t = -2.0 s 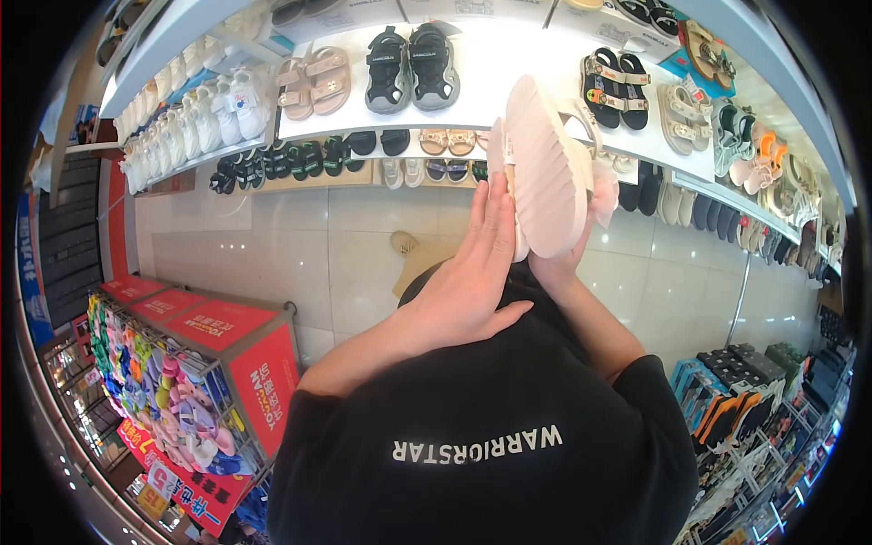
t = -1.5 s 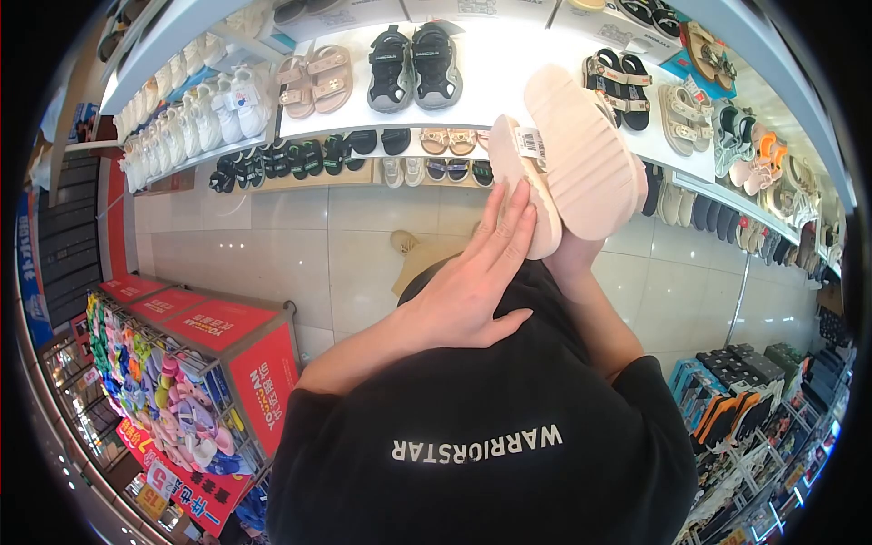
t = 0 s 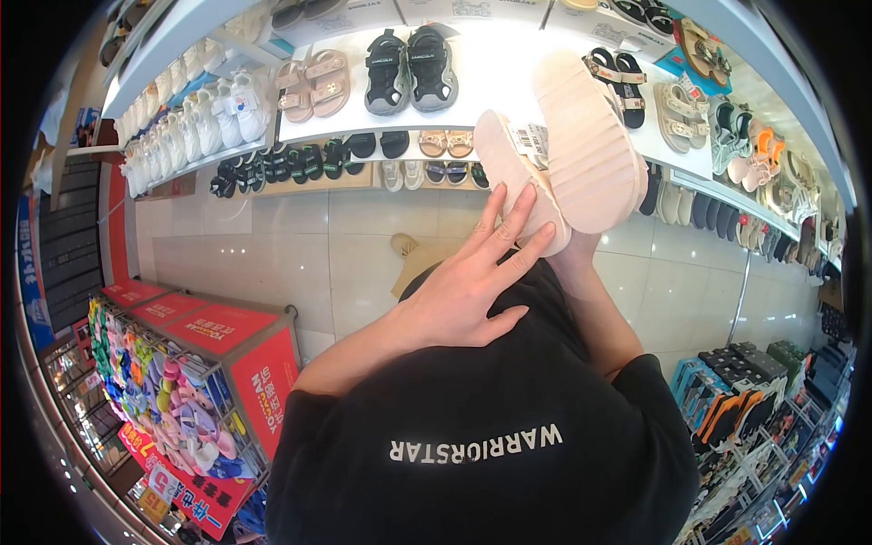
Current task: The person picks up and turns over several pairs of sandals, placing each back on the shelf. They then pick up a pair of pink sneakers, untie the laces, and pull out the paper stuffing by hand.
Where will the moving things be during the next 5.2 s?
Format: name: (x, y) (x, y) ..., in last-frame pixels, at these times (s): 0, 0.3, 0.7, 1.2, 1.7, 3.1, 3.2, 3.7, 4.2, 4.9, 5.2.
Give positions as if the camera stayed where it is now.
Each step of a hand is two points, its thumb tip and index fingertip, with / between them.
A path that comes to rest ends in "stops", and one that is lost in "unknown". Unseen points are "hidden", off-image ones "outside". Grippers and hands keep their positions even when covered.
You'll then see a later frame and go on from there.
pair of pale pink sandals with bows: (561, 157) (561, 158) (552, 162) (458, 208) (457, 211) (514, 60) (515, 60) (522, 70) stops
pair of black sandals with beige straps and soles: (617, 84) (617, 84) (617, 84) (617, 84) (617, 84) (617, 84) (617, 84) (622, 86) (625, 94) (620, 191) (547, 236)
right hand: (580, 184)/(568, 154) (579, 182)/(572, 154) (559, 191)/(568, 157) (479, 274)/(484, 261) (475, 278)/(470, 261) (514, 84)/(520, 72) (512, 87)/(521, 71) (594, 95)/(611, 81) (606, 113)/(614, 102) (650, 195)/(624, 169) (586, 225)/(552, 207)

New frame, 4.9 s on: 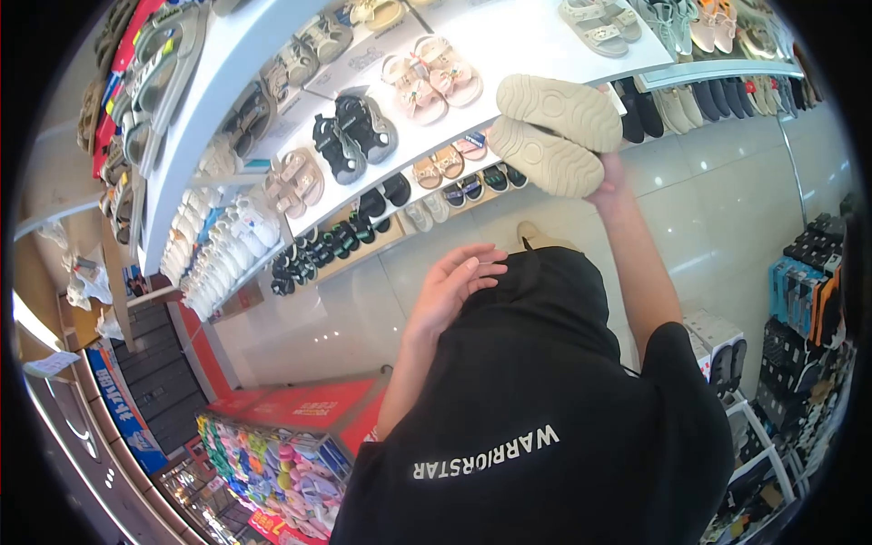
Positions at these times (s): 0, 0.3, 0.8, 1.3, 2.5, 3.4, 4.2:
pair of black sandals with beige straps and soles: (556, 134) (500, 215) (483, 322) (486, 390) (676, 247) (684, 250) (651, 231)
left hand: (473, 257)/(491, 246) (457, 262)/(462, 236) (447, 351)/(407, 293) (459, 423)/(424, 381) (679, 279)/(659, 233) (692, 284)/(670, 244) (623, 257)/(616, 225)
right hand: (591, 117)/(552, 110) (540, 186)/(495, 188) (511, 285)/(473, 274) (487, 365)/(466, 343) (686, 215)/(643, 200) (693, 213)/(650, 201) (659, 200)/(616, 192)

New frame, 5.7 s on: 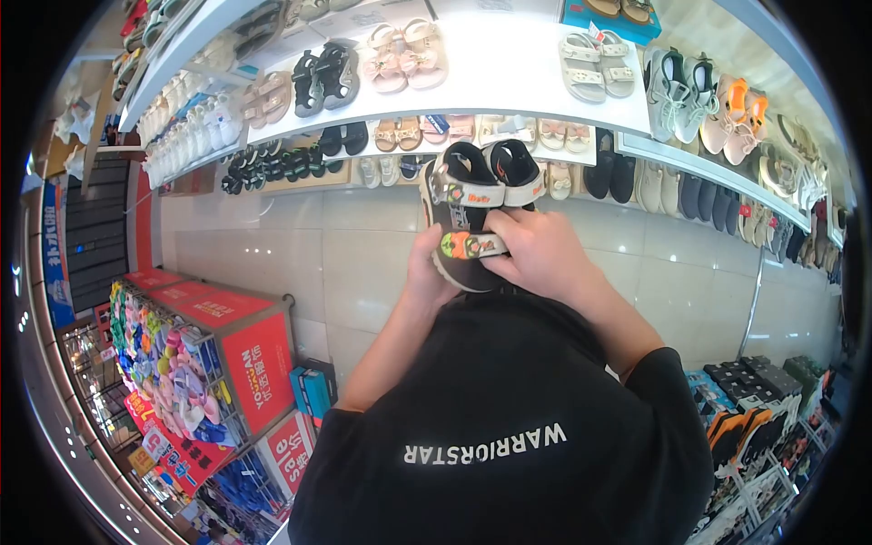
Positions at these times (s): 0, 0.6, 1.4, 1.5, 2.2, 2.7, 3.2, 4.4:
pair of black sandals with beige straps and soles: (482, 211) (486, 206) (494, 50) (494, 49) (501, 51) stops
pair of off-white strap sandals: (597, 64) (597, 64) (597, 64) (597, 64) (590, 63) (591, 71) (641, 148) (652, 218)
left hand: (424, 224)/(468, 207) (443, 213)/(470, 210) (415, 205)/(443, 197) (410, 204)/(438, 197) (470, 205)/(496, 200) (603, 196)/(614, 190) (621, 212)/(626, 205) (638, 188)/(624, 155)
right hand: (488, 258)/(494, 229) (474, 237)/(491, 234) (477, 67)/(494, 65) (477, 68)/(491, 61) (601, 85)/(602, 60) (598, 95)/(598, 76) (666, 155)/(645, 144) (691, 204)/(664, 189)

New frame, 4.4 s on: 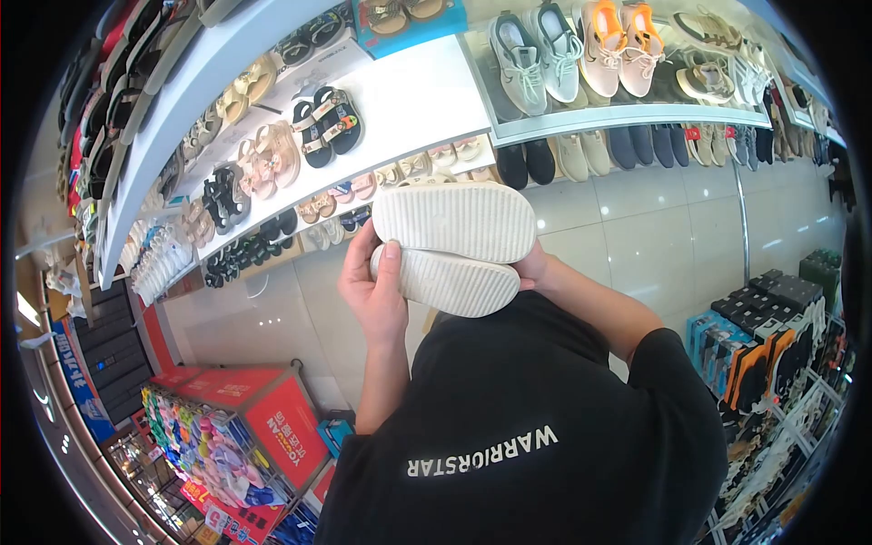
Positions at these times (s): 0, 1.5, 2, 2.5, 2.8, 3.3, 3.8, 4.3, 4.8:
pair of off-white strap sandals: (452, 247) (472, 255) (465, 260) (456, 257) (438, 189) (421, 87) (416, 83) (416, 84) (424, 82)
left hand: (389, 244)/(373, 217) (409, 260)/(393, 232) (400, 271)/(386, 244) (402, 271)/(374, 238) (462, 306)/(421, 238) (457, 325)/(428, 255) (464, 310)/(457, 262) (442, 300)/(450, 262) (463, 253)/(483, 226)
right hand: (497, 209)/(452, 213) (508, 213)/(462, 221) (503, 219)/(455, 229) (487, 228)/(444, 237) (445, 203)/(438, 201) (423, 113)/(426, 99) (422, 107)/(421, 95) (422, 107)/(423, 93) (567, 290)/(574, 291)

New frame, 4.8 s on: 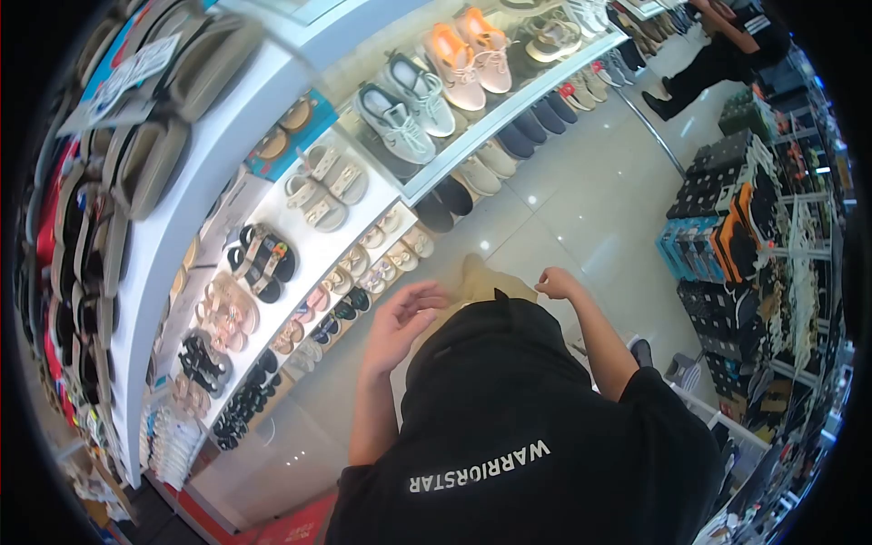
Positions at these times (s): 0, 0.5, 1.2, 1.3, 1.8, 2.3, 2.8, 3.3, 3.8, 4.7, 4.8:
pink sneaker with orange collar: (485, 52) (485, 52) (485, 52) (485, 52) (485, 52) (489, 52) (493, 49) (517, 70) (545, 48) (522, 63) (522, 64)
left hand: (433, 314)/(437, 283) (481, 213)/(475, 190) (574, 160)/(555, 150) (576, 154)/(558, 143) (591, 142)/(573, 131) (597, 167)/(577, 160) (584, 183)/(567, 170) (582, 197)/(567, 183) (589, 117)/(578, 111) (582, 92)/(586, 97) (587, 105)/(589, 109)
right hand: (535, 290)/(542, 287) (513, 134)/(515, 130) (493, 45)/(486, 36) (494, 42)/(489, 36) (508, 50)/(503, 43) (497, 49)/(496, 45) (513, 37)/(513, 40) (527, 34)/(526, 37) (561, 10)/(556, 12) (513, 63)/(507, 56) (511, 61)/(507, 57)

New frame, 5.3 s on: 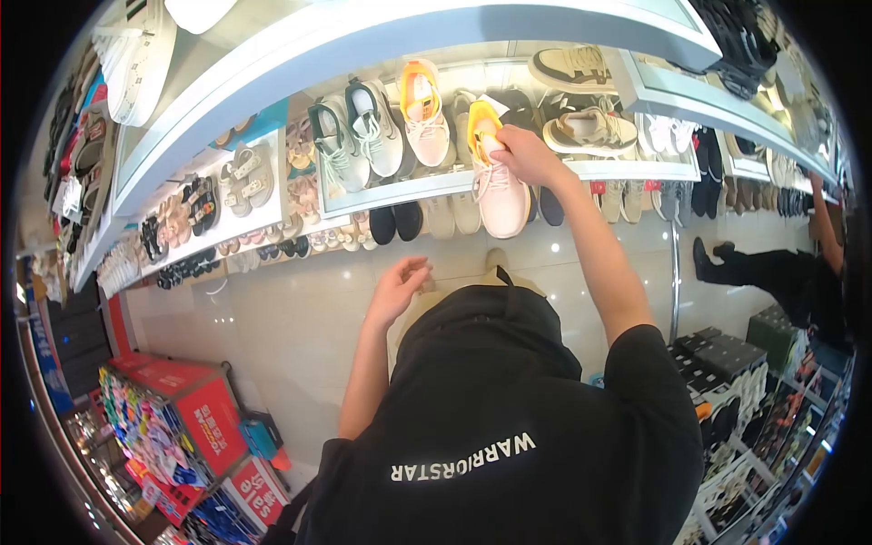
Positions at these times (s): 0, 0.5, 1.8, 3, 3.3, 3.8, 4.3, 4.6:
pink sneaker with orange collar: (496, 172) (396, 270) (446, 260) (466, 254) (457, 255) (481, 254) (506, 180) (490, 146)
left hand: (424, 271)/(426, 262) (396, 268)/(388, 241) (374, 317)/(422, 274) (456, 303)/(468, 258) (450, 300)/(462, 260) (499, 269)/(502, 259) (516, 197)/(507, 193) (499, 164)/(490, 157)
right hand: (495, 153)/(502, 147) (400, 261)/(405, 249) (515, 244)/(524, 217) (489, 278)/(494, 268) (504, 267)/(504, 261) (528, 278)/(528, 276) (529, 246)/(524, 250) (519, 221)/(513, 225)

